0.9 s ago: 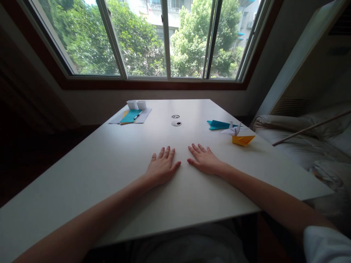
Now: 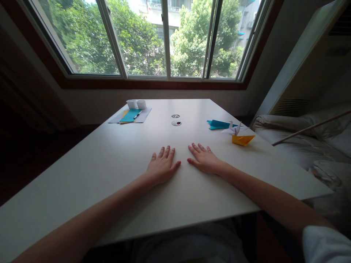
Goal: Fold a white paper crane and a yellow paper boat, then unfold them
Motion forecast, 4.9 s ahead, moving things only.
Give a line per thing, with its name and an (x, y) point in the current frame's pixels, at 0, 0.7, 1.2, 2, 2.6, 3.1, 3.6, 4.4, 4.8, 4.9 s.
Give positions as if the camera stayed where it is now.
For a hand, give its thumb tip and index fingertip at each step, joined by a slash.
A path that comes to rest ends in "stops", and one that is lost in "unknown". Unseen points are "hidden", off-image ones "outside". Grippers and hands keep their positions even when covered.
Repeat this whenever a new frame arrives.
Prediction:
yellow origami paper (boat): (242, 140) (242, 140) (242, 140) (242, 140) (242, 140) (239, 140) (179, 146) (171, 139) (160, 134) (160, 133)

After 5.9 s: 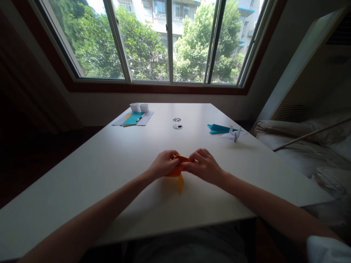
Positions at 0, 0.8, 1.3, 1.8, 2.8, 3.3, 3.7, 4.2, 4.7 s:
yellow origami paper (boat): (178, 167) (176, 162) (179, 163) (183, 162) (175, 160) stops
left hand: (180, 160)/(182, 162) (175, 163)/(182, 163) (174, 161)/(181, 162) (178, 159)/(180, 162) (175, 159)/(176, 163) (182, 167)/(185, 162) (180, 164)/(183, 159) (178, 163)/(184, 159) (177, 161)/(182, 157)
right hand: (185, 169)/(182, 166) (187, 165)/(185, 165) (197, 145)/(197, 147) (198, 145)/(196, 146) (193, 151)/(192, 145) (196, 148)/(195, 143) (196, 149)/(192, 147) (198, 151)/(189, 145) (192, 154)/(190, 146)

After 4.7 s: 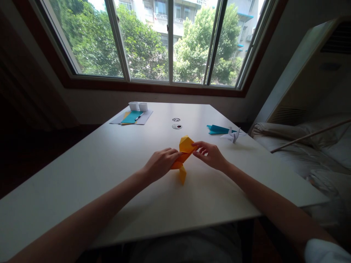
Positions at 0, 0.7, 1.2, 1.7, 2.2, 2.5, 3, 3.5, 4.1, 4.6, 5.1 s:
yellow origami paper (boat): (184, 154) (188, 152) (191, 152) (190, 153) (192, 148) (190, 154) (183, 157) (182, 153) (183, 156) (184, 158) (183, 168)
left hand: (178, 160)/(183, 156) (178, 155)/(186, 152) (186, 163)/(191, 145) (184, 168)/(187, 144) (184, 159)/(184, 146) (185, 157)/(186, 156) (183, 154)/(184, 159) (180, 152)/(182, 157) (181, 153)/(182, 153) (183, 157)/(184, 152) (186, 160)/(185, 157)
right hand: (194, 153)/(191, 145) (193, 156)/(193, 141) (191, 155)/(194, 145) (193, 150)/(194, 145) (195, 148)/(194, 145) (193, 151)/(192, 149) (187, 162)/(186, 150) (189, 159)/(188, 149) (192, 155)/(189, 151) (191, 155)/(189, 152) (189, 163)/(186, 164)

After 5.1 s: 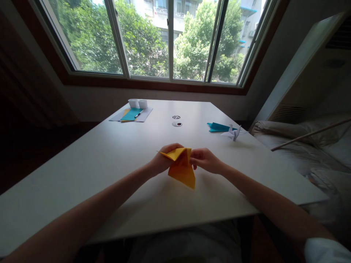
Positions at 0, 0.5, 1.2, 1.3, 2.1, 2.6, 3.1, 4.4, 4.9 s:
yellow origami paper (boat): (182, 165) (183, 163) (181, 152) (180, 152) (182, 153) (181, 151) (178, 144) (183, 155) (184, 159)
left hand: (185, 158)/(184, 154) (185, 158)/(185, 155) (179, 147)/(178, 147) (179, 148)/(178, 147) (179, 149)/(178, 147) (174, 149)/(176, 145) (168, 145)/(168, 141) (179, 153)/(178, 147) (181, 157)/(181, 149)
right hand: (188, 160)/(185, 161) (189, 159)/(187, 163) (187, 157)/(185, 156) (189, 154)/(187, 149) (187, 156)/(186, 157) (188, 154)/(189, 156) (196, 146)/(198, 149) (193, 152)/(186, 145) (190, 155)/(188, 153)

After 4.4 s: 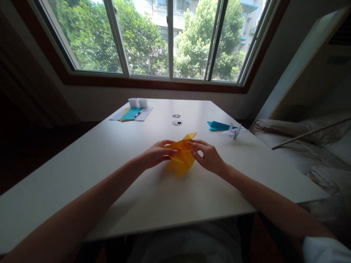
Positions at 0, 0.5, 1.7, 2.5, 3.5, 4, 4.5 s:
yellow origami paper (boat): (183, 153) (184, 157) (185, 152) (191, 157) (184, 149) (179, 143) (171, 141)
left hand: (178, 151)/(178, 145) (181, 155)/(181, 147) (176, 151)/(179, 140) (183, 156)/(185, 157) (169, 139)/(169, 143) (169, 139)/(170, 142) (163, 137)/(165, 140)
right hand: (193, 151)/(186, 143) (189, 154)/(187, 151) (197, 140)/(195, 142) (200, 136)/(200, 139) (198, 147)/(196, 145) (185, 158)/(188, 136) (193, 148)/(191, 146)

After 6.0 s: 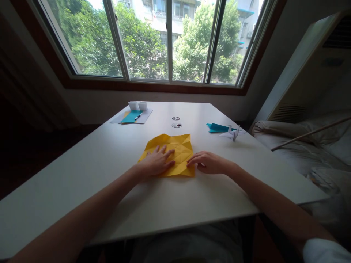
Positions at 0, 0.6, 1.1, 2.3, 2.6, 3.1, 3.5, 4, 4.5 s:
yellow origami paper (boat): (173, 154) (156, 154) (145, 152) (134, 148) stops
white paper crane: (232, 134) (232, 134) (234, 134) (189, 155) (190, 156) (189, 148) (192, 147) (191, 144) (197, 139)
left hand: (176, 161)/(174, 151) (156, 162)/(154, 144) (147, 155)/(142, 140) (185, 158)/(187, 153) (186, 156)/(187, 153) (180, 148)/(178, 147) (180, 155)/(177, 156) (180, 149)/(179, 147) (179, 151)/(176, 154)
right hand: (199, 165)/(187, 169) (234, 128)/(232, 124) (236, 134)/(234, 131) (194, 150)/(190, 147) (194, 150)/(191, 147) (197, 145)/(197, 140) (200, 142)/(201, 140) (203, 138)/(205, 136) (208, 135)/(210, 133)

